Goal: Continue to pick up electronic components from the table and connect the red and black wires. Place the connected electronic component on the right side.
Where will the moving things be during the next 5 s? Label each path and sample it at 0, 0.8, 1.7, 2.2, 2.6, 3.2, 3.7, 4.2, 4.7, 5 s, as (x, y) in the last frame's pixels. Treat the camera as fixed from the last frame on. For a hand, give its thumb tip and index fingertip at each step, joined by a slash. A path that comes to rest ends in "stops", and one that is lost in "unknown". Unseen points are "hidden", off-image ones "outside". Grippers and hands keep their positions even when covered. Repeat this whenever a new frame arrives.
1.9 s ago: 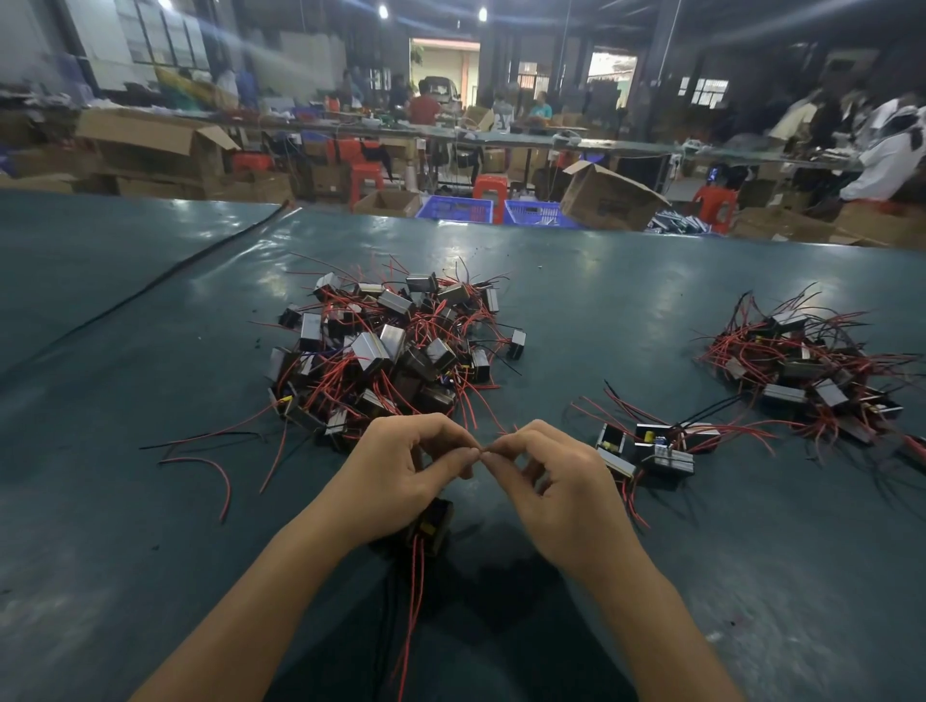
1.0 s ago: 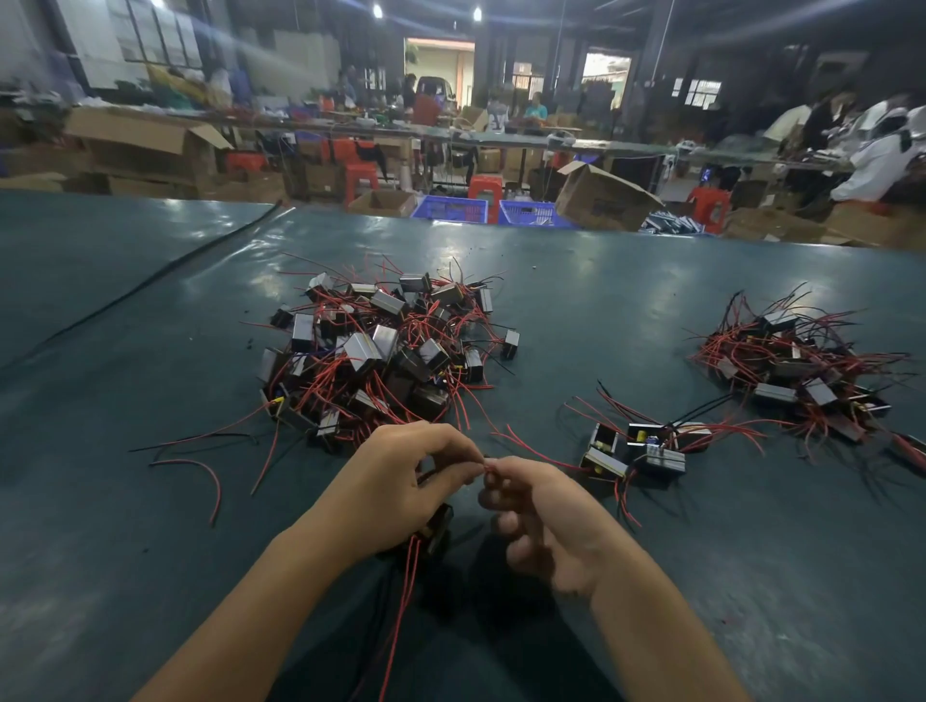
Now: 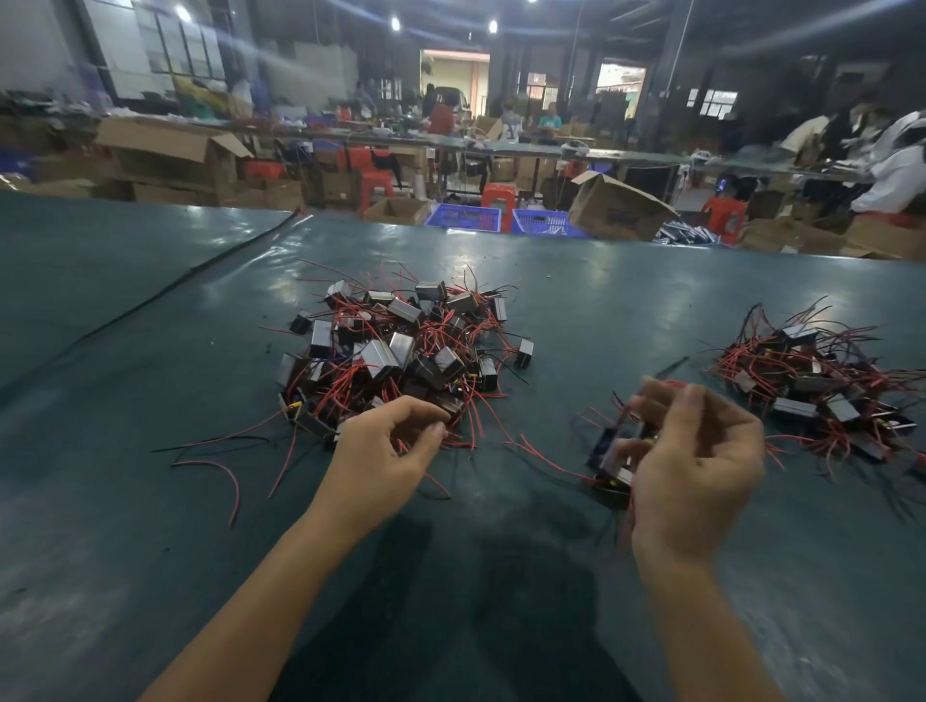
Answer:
pair of black wired components: (613, 452) (686, 446) (686, 446) (686, 446) (686, 446) (686, 446) (686, 446) (674, 443) stops
black component with red and black wires: (449, 362) (449, 362) (455, 381) (458, 449) (416, 438) (442, 450) (446, 456) stops
left hand: (439, 427)/(450, 423) (444, 458)/(456, 444) (434, 435)/(448, 428) (441, 416)/(450, 406) (403, 402)/(422, 402) (427, 411)/(430, 414) (433, 416)/(433, 419) stops
right hand: (690, 388)/(690, 395) (464, 396)/(473, 365) (445, 394)/(452, 398) (445, 468)/(469, 424) (470, 458)/(478, 443) (683, 398)/(702, 364) (737, 444)/(815, 451) (710, 414)/(731, 419) (683, 408)/(707, 420) (762, 419)/(741, 432)

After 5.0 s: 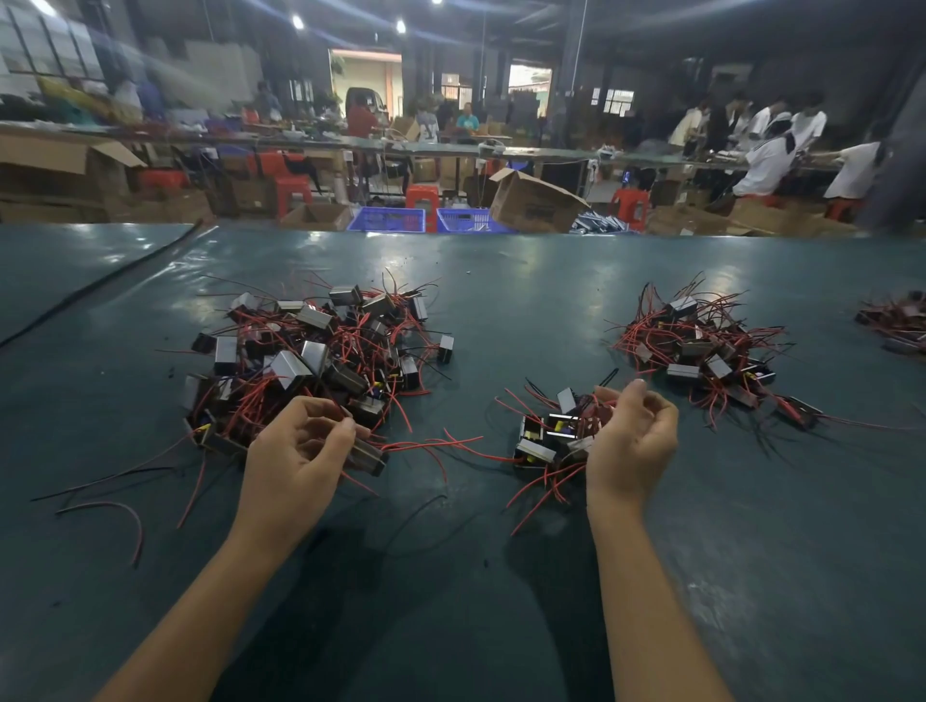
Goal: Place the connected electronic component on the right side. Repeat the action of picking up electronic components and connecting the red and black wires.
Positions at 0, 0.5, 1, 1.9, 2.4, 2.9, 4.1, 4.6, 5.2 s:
pair of black wired components: (567, 415) (567, 416) (568, 417) (591, 436) (581, 433) stops
black component with red and black wires: (365, 459) (365, 458) (365, 458) (368, 458) (367, 457) (355, 431) hidden hidden (324, 521)
black component with red and black wires: (314, 359) (314, 359) (314, 359) (314, 359) (314, 359) (314, 359) (314, 359) (371, 299) (435, 410)
left hand: (347, 419)/(350, 423) (349, 422)/(352, 424) (347, 420)/(348, 423) (351, 421)/(352, 424) (349, 414)/(350, 420) (327, 398)/(331, 398) (384, 469)/(386, 472) (362, 461)/(369, 455) (340, 424)/(349, 432)
right hand: (643, 383)/(628, 397) (606, 402)/(606, 395) (614, 373)/(615, 372) (703, 384)/(639, 371) (603, 358)/(609, 340) (393, 439)/(398, 454) (320, 370)/(316, 342) (329, 309)/(354, 270) (434, 392)/(425, 391)

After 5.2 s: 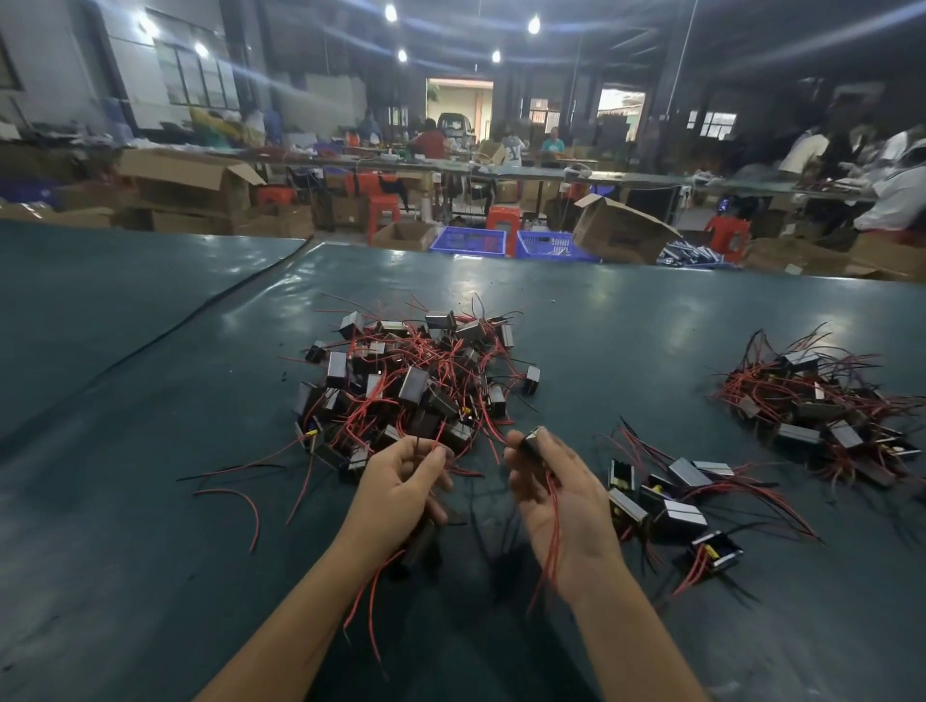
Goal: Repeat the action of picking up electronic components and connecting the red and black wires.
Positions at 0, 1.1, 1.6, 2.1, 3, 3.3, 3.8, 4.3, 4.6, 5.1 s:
black component with red and black wires: (417, 543) (402, 541) (416, 554) (406, 541) (446, 552) (443, 560) (448, 556) (447, 554) (453, 549) (455, 545)
black component with red and black wires: (532, 450) (626, 467) (575, 487) (487, 542) (522, 543) (517, 547) (495, 566) (487, 560) stops
black component with silver top: hidden (429, 498) (473, 490) (470, 479) (546, 443) stops
left hand: (437, 450)/(445, 458) (426, 432)/(432, 445) (448, 437)/(447, 411) (431, 441)/(447, 433) (452, 452)/(460, 449) (449, 461)/(473, 459) (471, 468)/(479, 466) (470, 455)/(484, 460) (467, 449)/(485, 458) (479, 458)/(493, 474)
right hand: (537, 433)/(524, 429) (622, 423)/(612, 413) (566, 449)/(547, 417) (478, 459)/(454, 492) (496, 465)/(490, 474) (496, 471)/(492, 459) (484, 483)/(478, 469) (476, 482)/(478, 470) (469, 482)/(474, 480) (506, 464)/(505, 431)

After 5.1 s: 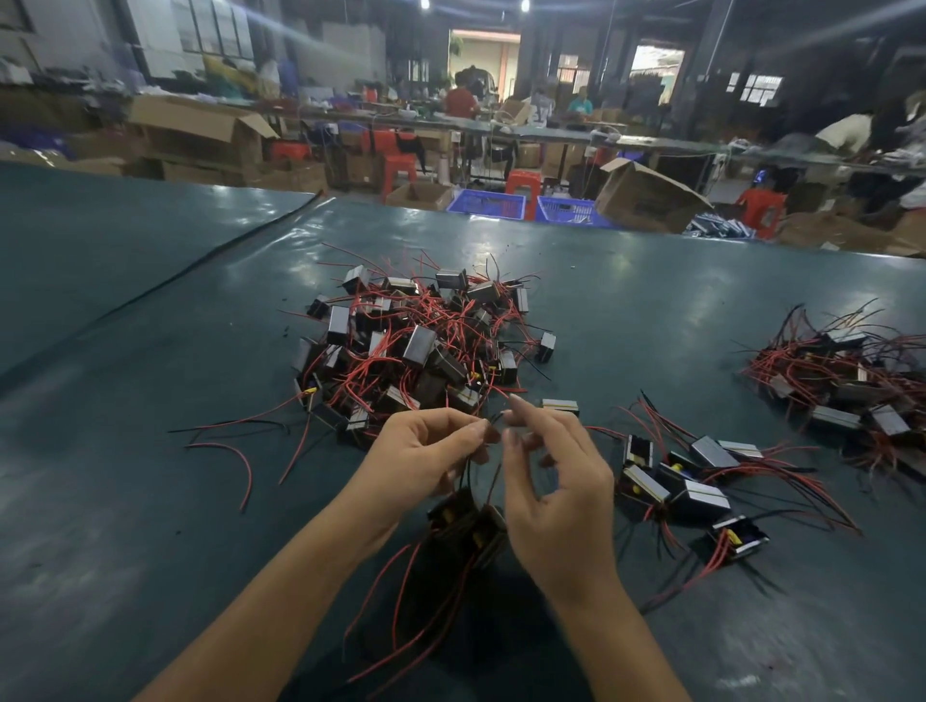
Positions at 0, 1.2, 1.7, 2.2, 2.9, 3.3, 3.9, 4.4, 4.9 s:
black component with red and black wires: (453, 514) (451, 503) (456, 510) (453, 504) (457, 503) (452, 494) (452, 511) (451, 493) (449, 476)
black component with red and black wires: (486, 536) (434, 535) (420, 543) (421, 541) (416, 534) (414, 518) (407, 529) hidden hidden
left hand: (484, 424)/(498, 441) (483, 432)/(494, 449) (474, 429)/(482, 460) (477, 422)/(482, 455) (493, 451)/(494, 476) (477, 431)/(482, 456) (485, 443)/(476, 475) (493, 458)/(490, 459) (481, 427)/(486, 444)
right hand: (512, 431)/(513, 396) (493, 433)/(492, 463) (486, 448)/(490, 440) (497, 438)/(507, 448) (491, 464)/(492, 483) (490, 439)/(485, 456) (475, 444)/(484, 456) (500, 454)/(503, 478) (496, 438)/(500, 436)

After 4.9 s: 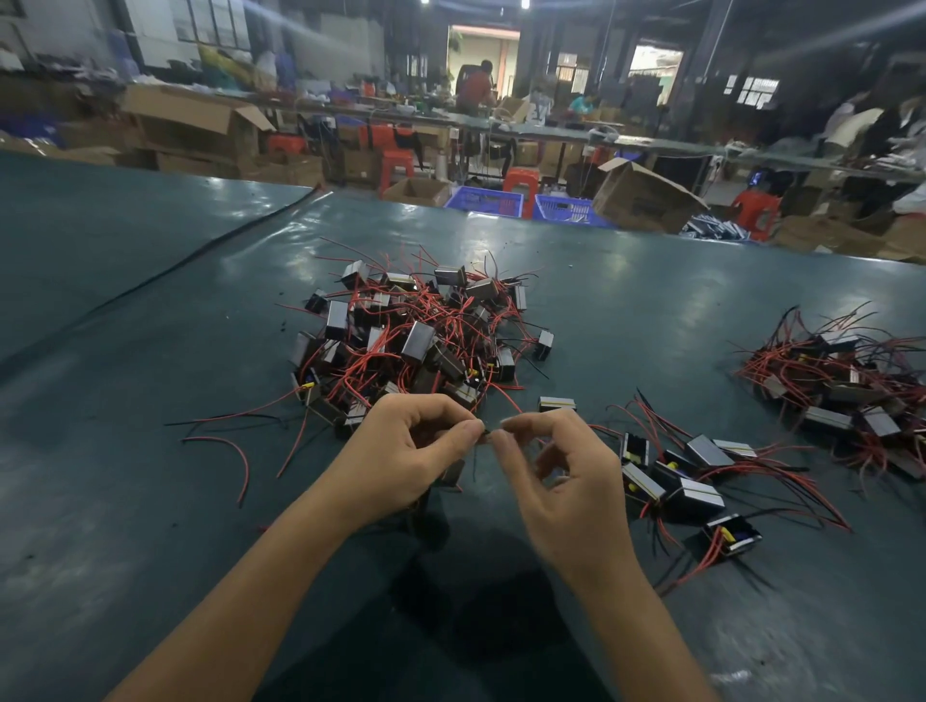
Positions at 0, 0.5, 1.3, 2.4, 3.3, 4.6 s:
black component with red and black wires: (449, 472) hidden hidden (415, 497) (420, 478) (427, 500)
left hand: (480, 423)/(486, 440) (482, 437)/(481, 442) (490, 451)/(490, 450) (468, 418)/(468, 420) (434, 376)/(445, 381) (498, 451)/(502, 431)
right hand: (496, 434)/(499, 432) (506, 439)/(512, 453) (500, 443)/(494, 474) (494, 442)/(490, 452) (504, 437)/(506, 442) (508, 438)/(506, 439)

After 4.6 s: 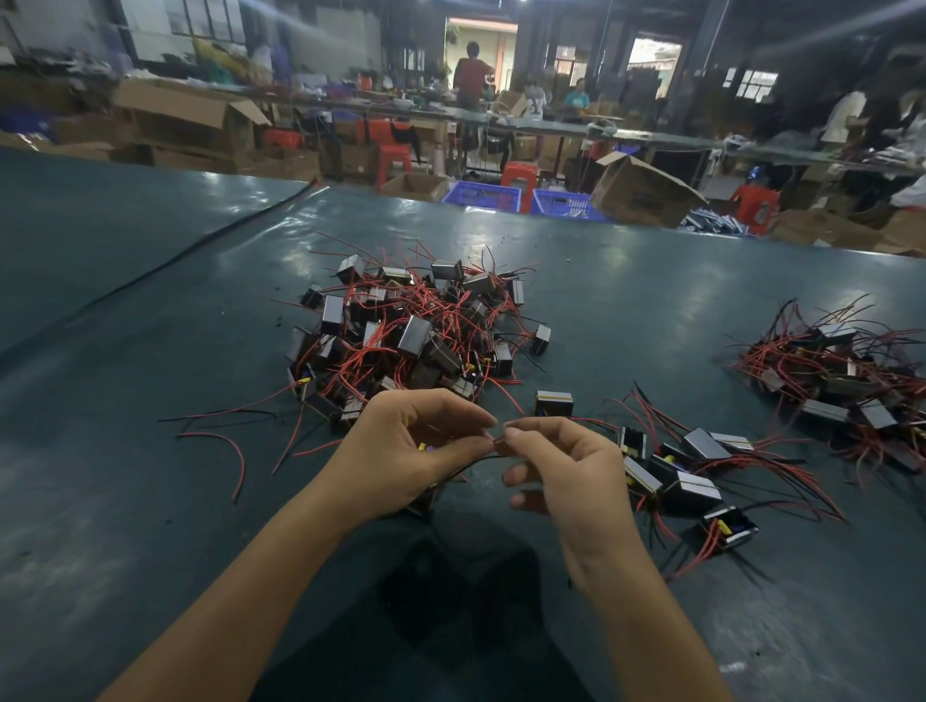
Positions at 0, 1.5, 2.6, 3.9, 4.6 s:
black component with red and black wires: (422, 495) hidden (421, 439) (433, 443) (425, 446)
left hand: (493, 445)/(498, 426) (487, 439)/(491, 430) (479, 427)/(485, 414) (493, 434)/(492, 390) (491, 438)/(490, 400)
right hand: (504, 432)/(501, 433) (502, 440)/(502, 457) (495, 431)/(498, 430) (502, 423)/(504, 434) (494, 443)/(497, 460)

